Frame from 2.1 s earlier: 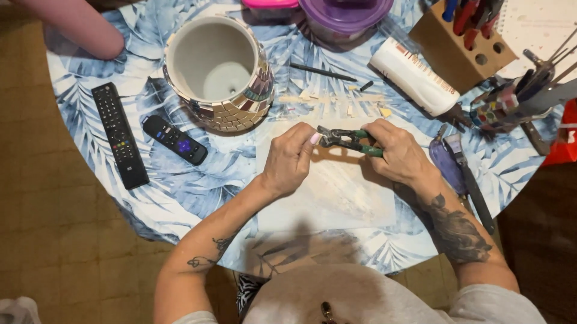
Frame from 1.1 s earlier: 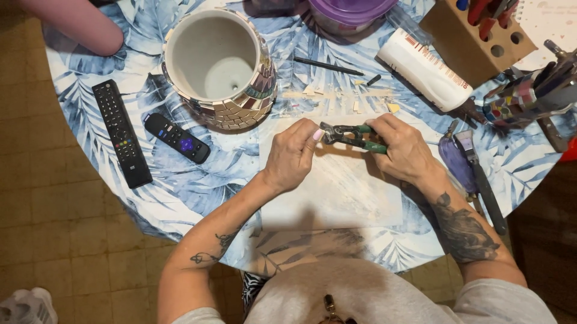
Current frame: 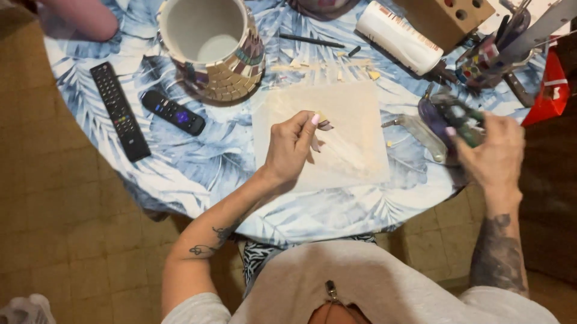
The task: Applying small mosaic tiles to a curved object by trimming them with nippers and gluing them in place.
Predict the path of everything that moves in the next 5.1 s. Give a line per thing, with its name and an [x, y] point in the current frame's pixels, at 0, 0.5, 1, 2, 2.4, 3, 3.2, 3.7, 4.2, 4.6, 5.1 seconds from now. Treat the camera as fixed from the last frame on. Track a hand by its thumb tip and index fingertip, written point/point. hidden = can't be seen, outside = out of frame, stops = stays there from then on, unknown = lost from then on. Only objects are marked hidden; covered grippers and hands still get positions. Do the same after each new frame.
green-handled tile nippers: [463, 121] [470, 124] [476, 127] stops
small gold mosaic tile: [321, 118] [334, 159] [329, 163] [323, 172] [331, 169] hidden hidden hidden hidden hidden hidden
left hand: [317, 117]/[323, 131] [331, 164]/[343, 162] [329, 181]/[328, 177] [327, 177]/[320, 161] [326, 188]/[319, 168] [335, 226]/[326, 180] [336, 231]/[326, 181] stops
right hand: [448, 133]/[476, 116] [469, 124]/[464, 124] [330, 156]/[327, 162] [320, 167]/[318, 179] [332, 169]/[334, 175] [285, 124]/[296, 127] [335, 167]/[342, 168] [324, 159]/[333, 158] [286, 124]/[295, 127] [302, 138]/[310, 139] [331, 163]/[339, 165]

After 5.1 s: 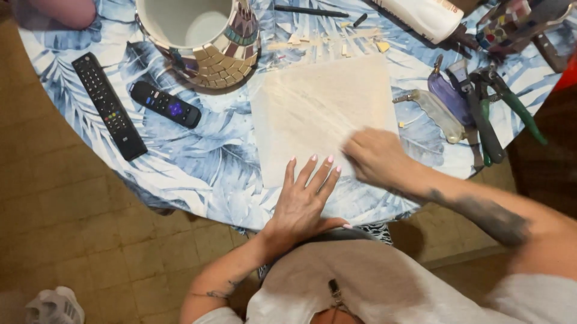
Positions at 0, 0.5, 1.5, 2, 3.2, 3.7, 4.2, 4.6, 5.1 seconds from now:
small gold mosaic tile: hidden hidden hidden [350, 148] [360, 161] hidden hidden hidden hidden
left hand: [350, 226]/[340, 170] [347, 227]/[342, 171] [350, 230]/[341, 173] [358, 170]/[350, 133] [344, 203]/[337, 169] [340, 215]/[335, 178] [342, 222]/[335, 180] stops
right hand: [342, 150]/[351, 152] [358, 156]/[365, 160] [312, 132]/[317, 130] [353, 147]/[360, 168] [362, 165]/[369, 163] [296, 127]/[299, 125] [284, 117]/[287, 118] [344, 161]/[348, 159] [376, 179]/[382, 178]

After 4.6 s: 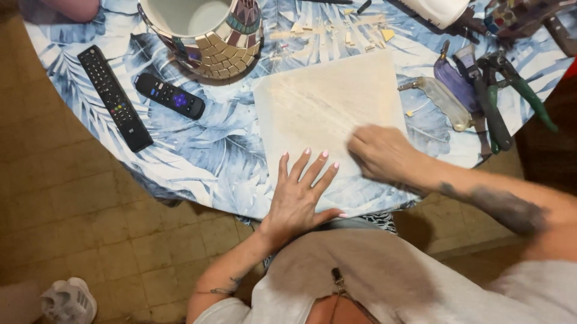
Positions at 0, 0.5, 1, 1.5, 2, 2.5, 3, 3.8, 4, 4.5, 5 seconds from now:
small gold mosaic tile: hidden hidden [359, 147] [355, 153] [349, 156] hidden hidden hidden [352, 153] [351, 154] hidden
left hand: [347, 216]/[338, 167] [348, 213]/[339, 168] [363, 160]/[355, 136] [360, 156]/[365, 149] [354, 160]/[357, 148] [347, 205]/[336, 169] [349, 214]/[336, 168] [350, 204]/[337, 168] [352, 183]/[341, 152] [358, 177]/[348, 146] [341, 193]/[336, 168]
right hand: [348, 150]/[353, 148] [380, 167]/[387, 166] [363, 141]/[362, 163] [352, 145]/[356, 165] [347, 150]/[354, 169] [355, 153]/[361, 157] [339, 146]/[348, 144] [374, 165]/[382, 168] [358, 150]/[364, 168] [353, 147]/[358, 173] [341, 150]/[349, 149]

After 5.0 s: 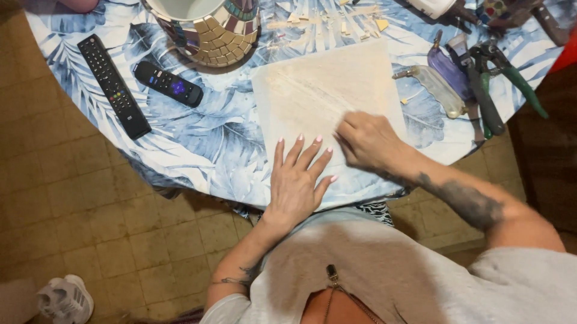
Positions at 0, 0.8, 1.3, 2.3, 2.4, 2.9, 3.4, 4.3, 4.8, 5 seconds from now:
small gold mosaic tile: hidden hidden hidden [349, 135] [349, 135] [345, 137] [344, 140] [350, 136] [353, 134] [337, 135]
left hand: [336, 175]/[331, 151] [342, 186]/[330, 152] [346, 178]/[334, 148] [356, 148]/[346, 132] [355, 148]/[346, 134] [348, 147]/[341, 135] [346, 147]/[339, 139] [345, 182]/[335, 145] [354, 165]/[339, 132] [347, 147]/[335, 129]
right hand: [336, 134]/[344, 133] [292, 103]/[296, 101] [366, 141]/[371, 146] [353, 132]/[350, 155] [352, 133]/[349, 156] [349, 136]/[353, 160] [354, 138]/[351, 163] [289, 87]/[297, 91] [357, 133]/[358, 143] [342, 131]/[337, 150]

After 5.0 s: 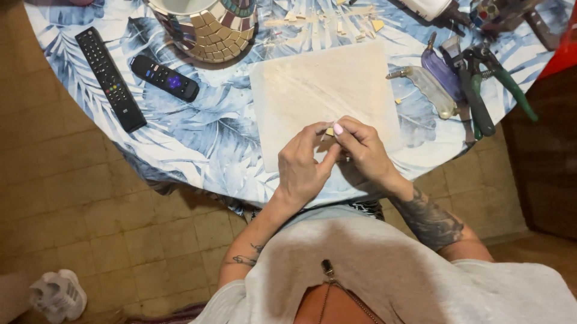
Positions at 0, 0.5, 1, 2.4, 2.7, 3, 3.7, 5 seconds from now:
small gold mosaic tile: [330, 131] [334, 132] [335, 133] [336, 135] [337, 135] [337, 135] [338, 140] hidden
left hand: [339, 143]/[329, 125] [337, 139]/[327, 132] [337, 138]/[330, 131] [330, 142]/[330, 133] [329, 142]/[330, 133] [329, 143]/[330, 133] [331, 142]/[337, 130] [338, 195]/[332, 149]
right hand: [335, 128]/[331, 146] [346, 123]/[333, 146] [348, 125]/[333, 144] [345, 127]/[347, 151] [346, 126]/[347, 150] [345, 128]/[347, 151] [340, 130]/[346, 144] [297, 104]/[308, 104]

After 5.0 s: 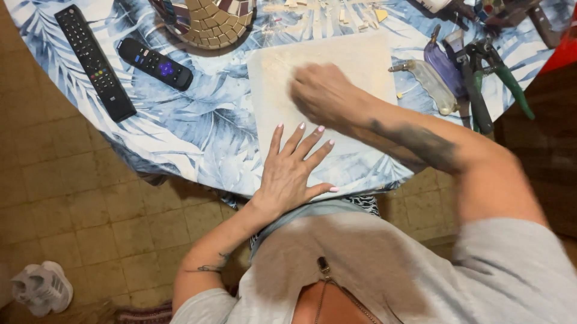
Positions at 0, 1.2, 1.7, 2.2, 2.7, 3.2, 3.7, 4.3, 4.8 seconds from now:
small gold mosaic tile: hidden [347, 130] [343, 138] [337, 120] [329, 118] [321, 110] [321, 117] [321, 121] [320, 122]
white glue bottle with black nozzle: [431, 4] [431, 4] [431, 4] outside [467, 53] [463, 57] [451, 60] [457, 64] [460, 67]
left hand: [337, 190]/[332, 143] [325, 120]/[328, 100] [347, 142]/[347, 139] [340, 124]/[334, 112] [331, 122]/[326, 115] [324, 113]/[319, 108] [328, 116]/[324, 114] [329, 118]/[325, 118] [329, 121]/[323, 119]
right hand: [296, 95]/[307, 96] [346, 129]/[342, 113] [354, 134]/[353, 130] outside [436, 96]/[454, 29] [392, 108]/[451, 38] [387, 113]/[445, 56] [384, 112]/[436, 60] [382, 113]/[428, 66]

